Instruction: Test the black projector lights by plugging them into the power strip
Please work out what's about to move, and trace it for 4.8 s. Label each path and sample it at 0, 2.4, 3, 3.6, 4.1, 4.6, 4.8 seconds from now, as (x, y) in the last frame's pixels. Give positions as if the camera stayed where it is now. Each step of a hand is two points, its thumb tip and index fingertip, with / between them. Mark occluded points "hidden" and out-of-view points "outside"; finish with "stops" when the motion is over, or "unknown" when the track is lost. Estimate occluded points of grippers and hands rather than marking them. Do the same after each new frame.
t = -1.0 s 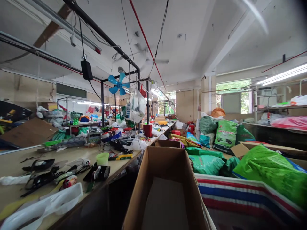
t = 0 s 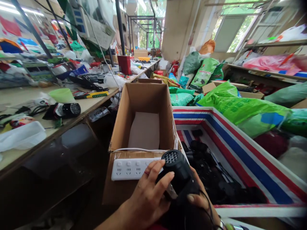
black projector light with cord: hidden (229, 184) (231, 180) (205, 182) (201, 193) (188, 192) (179, 200)

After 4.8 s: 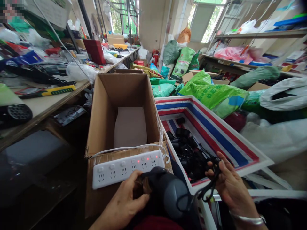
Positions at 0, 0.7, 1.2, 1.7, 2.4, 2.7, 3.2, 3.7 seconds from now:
black projector light with cord: (167, 191) (130, 159) (129, 152) (131, 141) (124, 145) (123, 145) (123, 147) (124, 148)
left hand: (149, 193)/(150, 179) (119, 173)/(113, 158) (115, 166)/(109, 155) (118, 152)/(109, 146) (113, 152)/(106, 145) (111, 153)/(103, 145) (110, 154)/(101, 147) (110, 155)/(102, 148)
right hand: (217, 160)/(218, 153) (169, 160)/(165, 159) (156, 161)/(152, 161) (154, 165)/(150, 163) (154, 165)/(153, 161) stops

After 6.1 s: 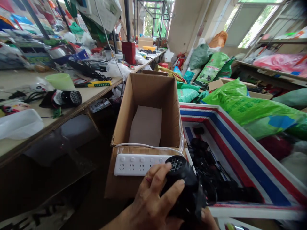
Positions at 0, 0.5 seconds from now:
black projector light with cord: (183, 185) (189, 197)
left hand: (178, 212)/(184, 185) (172, 213)/(176, 181)

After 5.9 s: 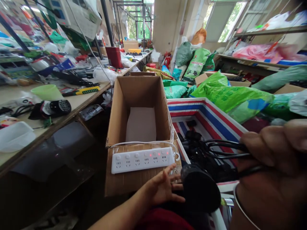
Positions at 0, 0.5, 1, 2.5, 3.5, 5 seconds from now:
black projector light with cord: hidden (185, 201) (161, 159) (144, 152) (148, 144) (140, 134)
left hand: (166, 173)/(177, 163) (167, 196)/(183, 186) (151, 163)/(153, 150) (133, 161)/(124, 154) (136, 157)/(129, 148) (134, 146)/(128, 140)

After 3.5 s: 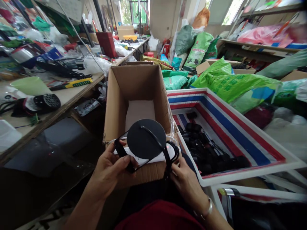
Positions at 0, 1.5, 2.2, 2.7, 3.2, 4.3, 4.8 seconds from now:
black projector light with cord: (146, 139) (138, 129) (135, 131) (134, 133) (134, 133) (135, 133) (147, 134)
left hand: (133, 155)/(126, 145) (132, 141)/(126, 136) (133, 138)/(130, 136) (131, 139)/(130, 138) (130, 140)/(128, 138) (129, 139)/(127, 135) (136, 141)/(129, 135)
right hand: (171, 170)/(165, 166) (167, 154)/(161, 154) (167, 154)/(161, 151) (167, 156)/(162, 151) (167, 156)/(161, 151) (166, 154)/(161, 151) (170, 149)/(168, 147)

